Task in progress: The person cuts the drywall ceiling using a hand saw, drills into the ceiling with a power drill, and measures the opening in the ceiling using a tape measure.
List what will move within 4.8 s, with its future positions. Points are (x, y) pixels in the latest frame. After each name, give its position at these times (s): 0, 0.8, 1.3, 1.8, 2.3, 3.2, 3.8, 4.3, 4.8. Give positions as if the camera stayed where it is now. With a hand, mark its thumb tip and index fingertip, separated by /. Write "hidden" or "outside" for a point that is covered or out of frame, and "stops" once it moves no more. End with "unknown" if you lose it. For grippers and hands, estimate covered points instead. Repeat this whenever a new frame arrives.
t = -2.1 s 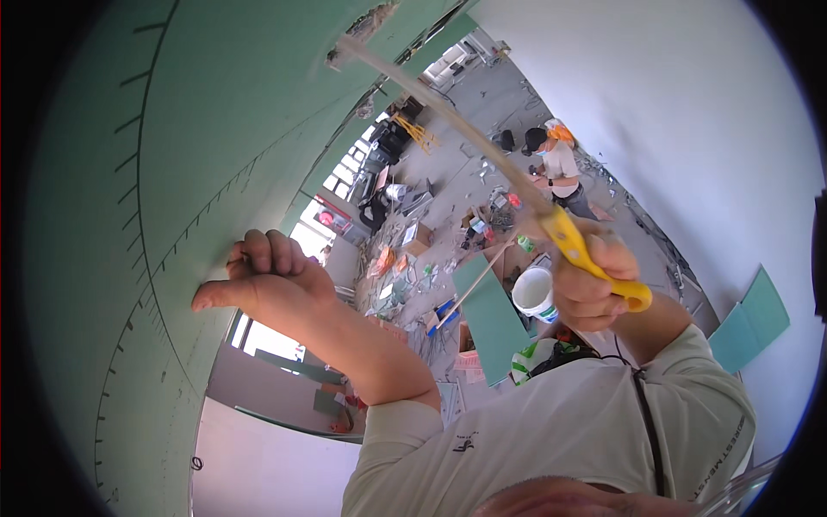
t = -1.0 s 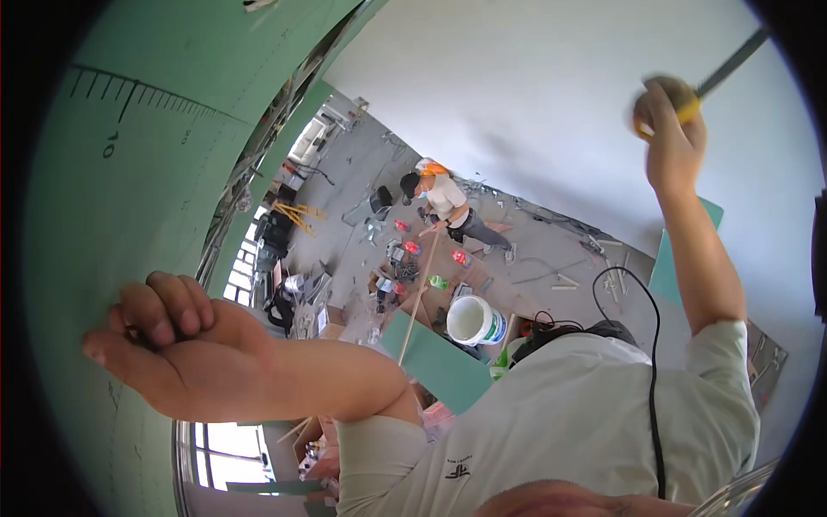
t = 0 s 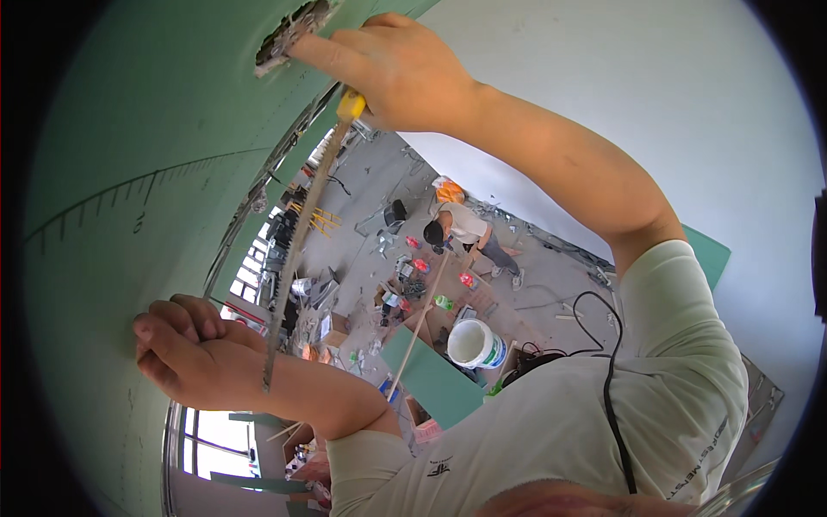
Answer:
yellow-handled hand saw: (323, 168) (262, 145) (256, 132) (298, 129) (164, 90) (223, 93) outside (523, 219) (529, 358)
left hand: (137, 323)/(162, 327) (130, 284)/(144, 302) (122, 266)/(133, 288) (117, 239)/(126, 265) (120, 246)/(135, 273) (112, 230)/(149, 248) (166, 270)/(181, 280) (219, 333)/(232, 332) (468, 471)/(470, 470)
right hand: (360, 87)/(298, 56) (336, 80)/(298, 48) (318, 72)/(282, 36) (326, 42)/(314, 15) outside outside outside (530, 233)/(530, 229) (537, 359)/(534, 356)

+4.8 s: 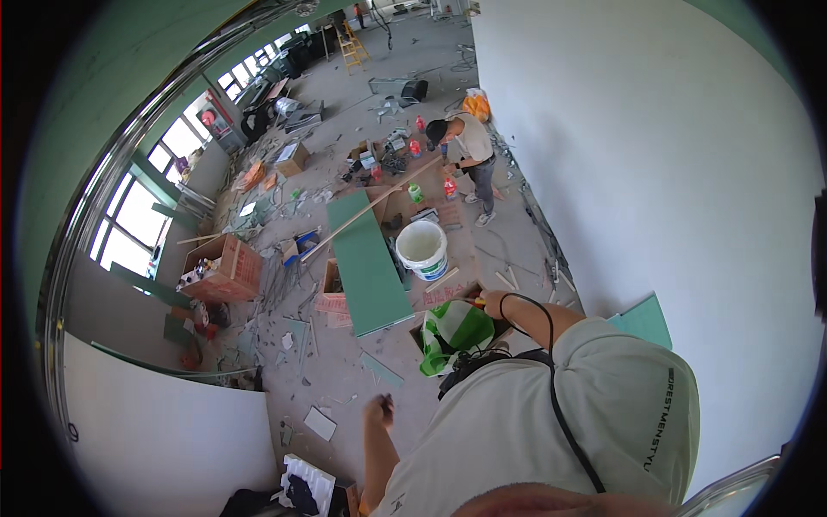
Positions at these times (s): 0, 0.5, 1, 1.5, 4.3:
yellow-handled hand saw: (479, 301) (476, 320) (469, 305) (480, 325) (483, 325)
left hand: (368, 376)/(372, 378) (398, 444)/(401, 442) (402, 432)/(406, 432) (408, 450)/(412, 449) unknown
right hand: (486, 307)/(484, 302) (484, 329)/(483, 327) (483, 322)/(486, 320) (490, 338)/(492, 335) (549, 344)/(554, 338)

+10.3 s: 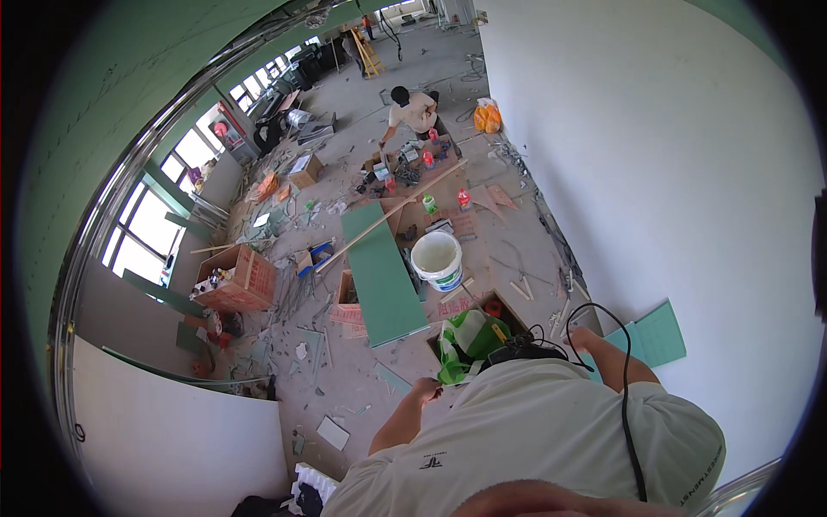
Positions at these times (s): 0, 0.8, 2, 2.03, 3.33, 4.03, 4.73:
blue cordless power drill: hidden hidden (478, 160) (478, 160) (540, 254) (500, 266) (501, 258)
left hand: (440, 384)/(441, 388) (438, 373)/(439, 382) (444, 362)/(447, 363) (442, 364)/(445, 364) (448, 326)/(452, 336) (488, 226)/(484, 234) (415, 188)/(446, 202)
right hand: (563, 342)/(567, 339) (563, 341)/(567, 338) (577, 300)/(575, 294) (572, 297)/(571, 289) (551, 256)/(550, 240) (487, 258)/(493, 240) (532, 300)/(503, 257)

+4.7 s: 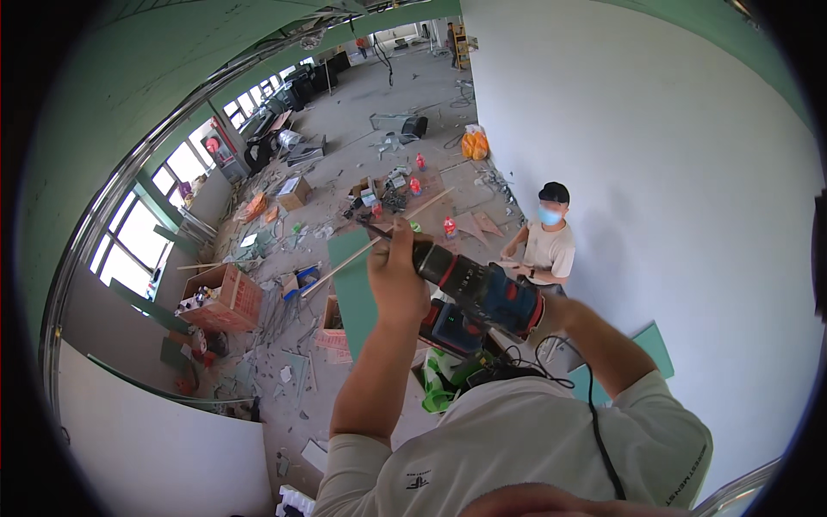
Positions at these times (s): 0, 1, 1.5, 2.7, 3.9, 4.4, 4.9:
blue cordless power drill: (481, 295) (548, 281) (558, 282) (712, 163) (707, 159) (714, 162) (706, 158)
left hand: (398, 226)/(428, 240) (460, 265)/(467, 267) (451, 222)/(464, 227) (705, 206)/(685, 181) (689, 143)/(672, 136) (694, 86)/(684, 105) (724, 28)/(719, 36)
right hand: (513, 332)/(484, 291) (540, 311)/(537, 285) (543, 309)/(541, 289) (687, 163)/(700, 152) (696, 143)/(725, 137) (717, 145)/(723, 134) (710, 144)/(708, 134)

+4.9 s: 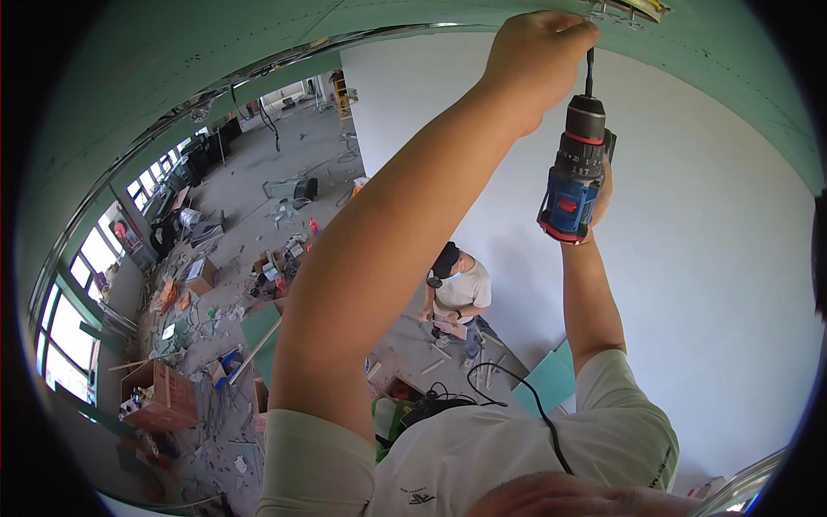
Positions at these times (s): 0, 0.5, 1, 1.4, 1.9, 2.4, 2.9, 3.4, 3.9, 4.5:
blue cordless power drill: (576, 181) (584, 200) (582, 182) (591, 173) (589, 182) (463, 272) (369, 357) (354, 350) (323, 384) (299, 390)
left hand: (587, 35)/(583, 45) (608, 58)/(612, 77) (609, 74)/(589, 83) (608, 151)/(570, 160) (485, 157)/(498, 173) (381, 340)/(386, 340) (259, 338)/(271, 345) (226, 332)/(243, 341) (197, 345)/(215, 360) (170, 349)/(199, 342)
right hand: (581, 163)/(580, 152) (578, 177)/(594, 162) (576, 168)/(597, 151) (589, 161)/(605, 144) (586, 172)/(608, 152) (461, 302)/(462, 267) (382, 375)/(360, 354) (372, 372)/(346, 349) (342, 401)/(305, 366) (306, 387)/(278, 360)

